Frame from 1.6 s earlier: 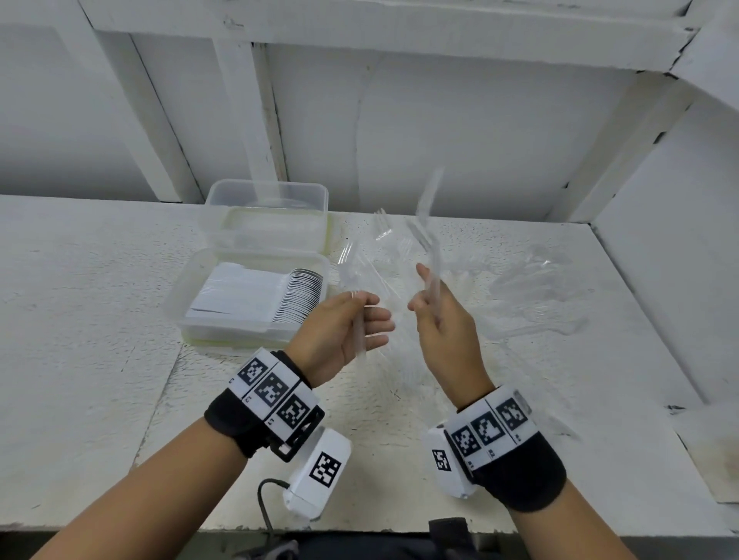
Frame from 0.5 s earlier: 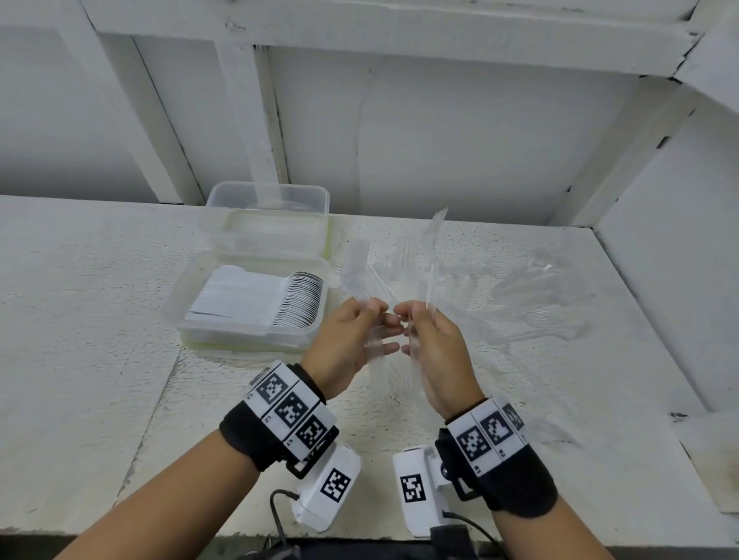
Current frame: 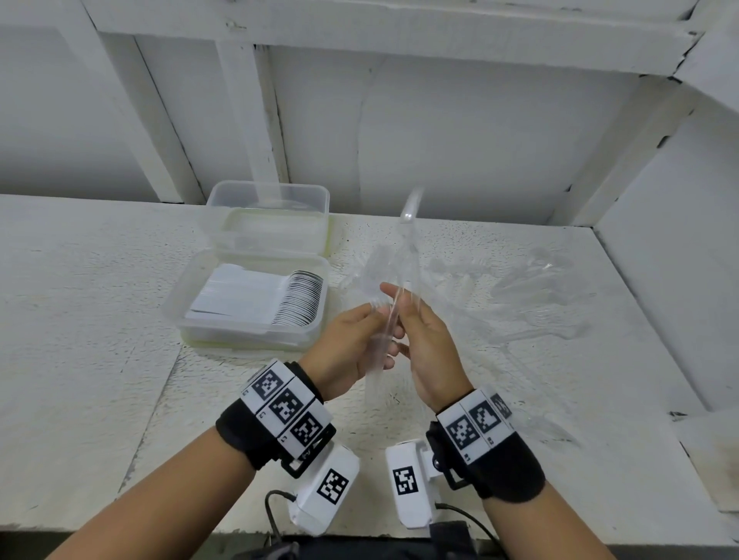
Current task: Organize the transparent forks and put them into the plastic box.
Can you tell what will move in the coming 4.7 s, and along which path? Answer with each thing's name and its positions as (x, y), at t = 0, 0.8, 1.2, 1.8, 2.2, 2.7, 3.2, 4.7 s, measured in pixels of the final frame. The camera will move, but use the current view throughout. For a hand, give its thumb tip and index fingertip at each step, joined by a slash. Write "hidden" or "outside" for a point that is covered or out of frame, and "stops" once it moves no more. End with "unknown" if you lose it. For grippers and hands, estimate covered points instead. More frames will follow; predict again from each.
bunch of clear plastic forks: (379, 318) (366, 311) (364, 312) (362, 301) (350, 297) (313, 238) (277, 183) (267, 231)
left hand: (389, 304)/(404, 318) (376, 295)/(385, 304) (375, 293)/(385, 296) (361, 271)/(375, 286) (316, 221)/(324, 245) (267, 192)/(288, 214) (205, 176)/(204, 187) (206, 181)/(200, 196)
right hand: (403, 288)/(378, 283) (406, 305)/(407, 279) (380, 313)/(372, 285) (367, 325)/(369, 275) (347, 325)/(342, 288) (334, 245)/(320, 218) (301, 184)/(295, 178) (289, 200)/(281, 186)

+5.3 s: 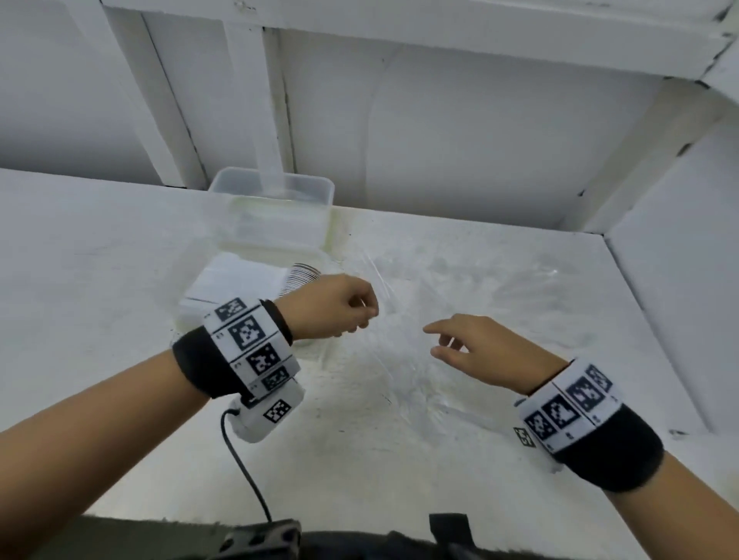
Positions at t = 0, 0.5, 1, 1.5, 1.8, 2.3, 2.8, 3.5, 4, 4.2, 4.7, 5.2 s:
bunch of clear plastic forks: hidden hidden hidden hidden hidden hidden (348, 305) (345, 308) (369, 312) (386, 315) (396, 310) (419, 351)
few clear plastic forks: hidden hidden hidden hidden (504, 319) (521, 338) (478, 376) (495, 351) (494, 293) (512, 282) (455, 305) (540, 355)
left hand: (375, 308)/(378, 316) (395, 372)/(394, 365) (381, 395)/(379, 388) (377, 358)/(378, 356) (406, 338)/(411, 332) (421, 360)/(419, 358) (345, 324)/(349, 327) (341, 323)/(353, 329) (398, 328)/(405, 330) (410, 339)/(412, 324) (421, 326)/(415, 339) (441, 385)/(440, 377)
right hand: (427, 347)/(416, 326) (455, 396)/(450, 384) (450, 402)/(452, 403) (510, 283)/(498, 311) (497, 323)/(505, 302) (517, 338)/(502, 341) (467, 383)/(479, 381) (488, 366)/(485, 362) (450, 321)/(471, 335) (462, 284)/(478, 308) (427, 301)/(424, 317) (537, 361)/(525, 365)

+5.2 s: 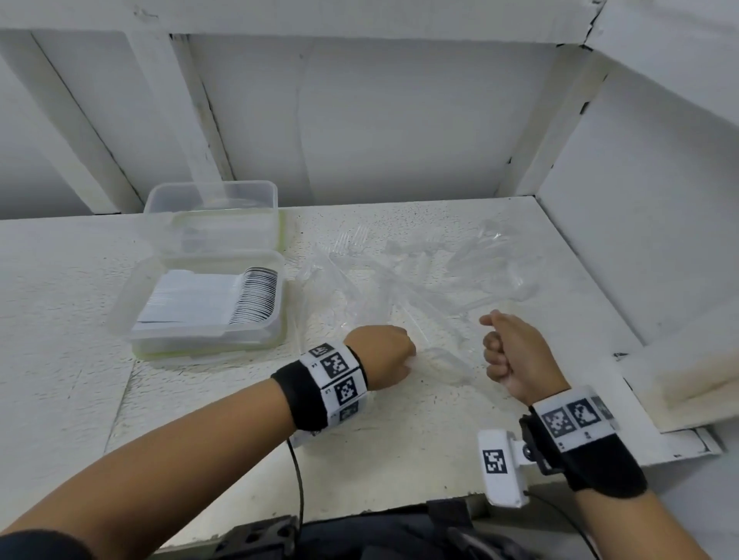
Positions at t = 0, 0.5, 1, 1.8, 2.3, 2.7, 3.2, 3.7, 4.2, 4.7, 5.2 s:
bunch of clear plastic forks: (387, 329) (384, 317) (288, 291) (293, 296) (307, 318) (311, 316) (310, 330) (304, 294) (311, 294) stops
few clear plastic forks: (494, 309) (520, 278) (444, 308) (397, 262) (392, 248) (364, 247) (366, 248) (360, 253) hidden hidden hidden
left hand: (412, 356)/(411, 350) (405, 338)/(392, 343) (304, 291)/(301, 301) (307, 295)/(316, 302) (312, 323)/(329, 322) (308, 307)/(339, 321) (333, 304)/(357, 317) (314, 276)/(323, 278) (318, 279)/(333, 284) (320, 282)/(330, 282) (316, 281)/(332, 290)
right hand: (493, 316)/(483, 321) (504, 281)/(492, 284) (440, 313)/(437, 320) (378, 287)/(365, 276) (362, 254)/(363, 255) (324, 267)/(349, 247) (325, 272)/(344, 245) (351, 265)/(344, 259) (325, 281)/(321, 260) (337, 275)/(334, 259) (321, 287)/(309, 271)

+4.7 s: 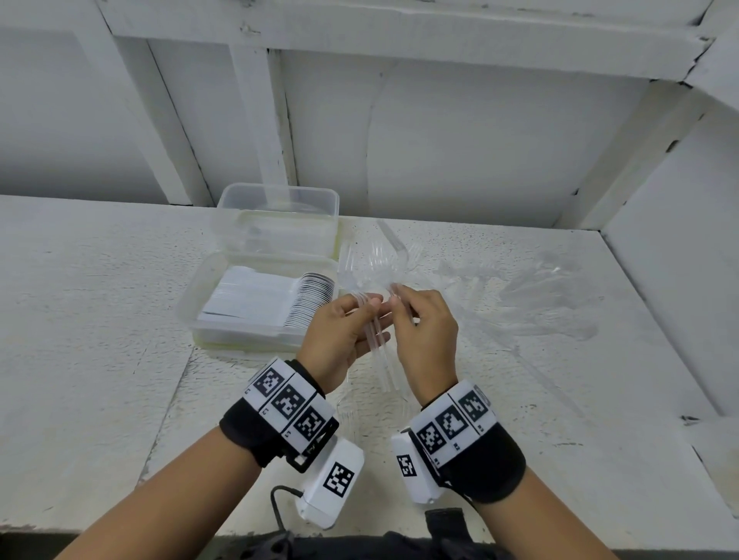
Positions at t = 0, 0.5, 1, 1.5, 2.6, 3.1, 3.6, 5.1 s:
bunch of clear plastic forks: (372, 312) (369, 313) (363, 321) (365, 312) (296, 217) (275, 184) (266, 210) (275, 215)
left hand: (380, 299)/(388, 299) (377, 298)/(392, 309) (371, 296)/(376, 298) (374, 293)/(380, 296) (322, 221)/(333, 229) (209, 180)/(210, 195) (227, 207)/(225, 216) (279, 230)/(286, 236)
right hand: (397, 294)/(394, 277) (380, 304)/(369, 286) (423, 293)/(410, 291) (363, 319)/(363, 284) (350, 278)/(341, 244) (317, 197)/(310, 196) (306, 217)/(304, 214) (365, 263)/(354, 261)

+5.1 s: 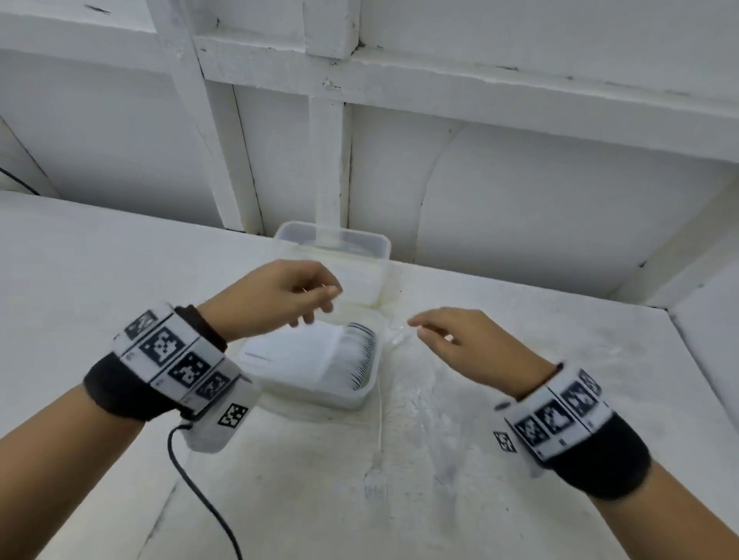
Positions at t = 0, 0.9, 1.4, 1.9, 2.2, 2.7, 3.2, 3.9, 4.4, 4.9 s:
bunch of clear plastic forks: hidden hidden (383, 395) (429, 425) (448, 434) (448, 416) (410, 367) (361, 402) (385, 394) (389, 403)
few clear plastic forks: hidden hidden hidden (546, 415) (534, 430) (538, 411) (485, 423) (513, 411) (494, 405) (490, 419)
left hand: (335, 287)/(340, 294) (419, 449)/(409, 445) (384, 391)/(387, 410) (435, 431)/(430, 430) (441, 453)/(455, 437) (470, 426)/(464, 415) (401, 343)/(403, 365) (393, 374)/(393, 374) (400, 411)/(383, 392) (391, 412)/(379, 425)
right hand: (416, 329)/(403, 322) (452, 426)/(445, 421) (429, 419)/(445, 432) (544, 430)/(535, 421) (534, 438)/(524, 444) (546, 407)/(523, 412) (484, 448)/(460, 427) (512, 406)/(500, 418) (470, 399)/(472, 418) (470, 423)/(477, 439)

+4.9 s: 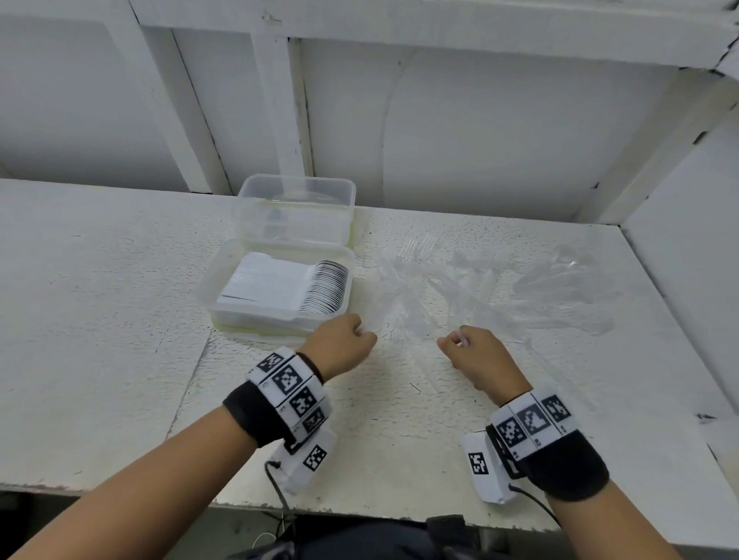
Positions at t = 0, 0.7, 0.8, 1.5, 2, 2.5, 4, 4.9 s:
bunch of clear plastic forks: (363, 323) (303, 304) (301, 305) (300, 319) (316, 331) (331, 327) (365, 334) (355, 315)
few clear plastic forks: (456, 329) (430, 332) (429, 321) (439, 249) (409, 263) (414, 256) (412, 259) (386, 297)
left hand: (365, 331)/(355, 341) (318, 316)/(325, 327) (321, 311)/(329, 323) (319, 299)/(328, 318) (335, 304)/(348, 317) (345, 301)/(352, 328) (374, 319)/(391, 334) (360, 290)/(365, 299)
right hand: (438, 334)/(446, 349) (429, 352)/(432, 359) (436, 339)/(434, 347) (415, 258)/(413, 278) (374, 286)/(372, 289) (379, 281)/(371, 278) (382, 286)/(380, 284) (364, 309)/(352, 282)

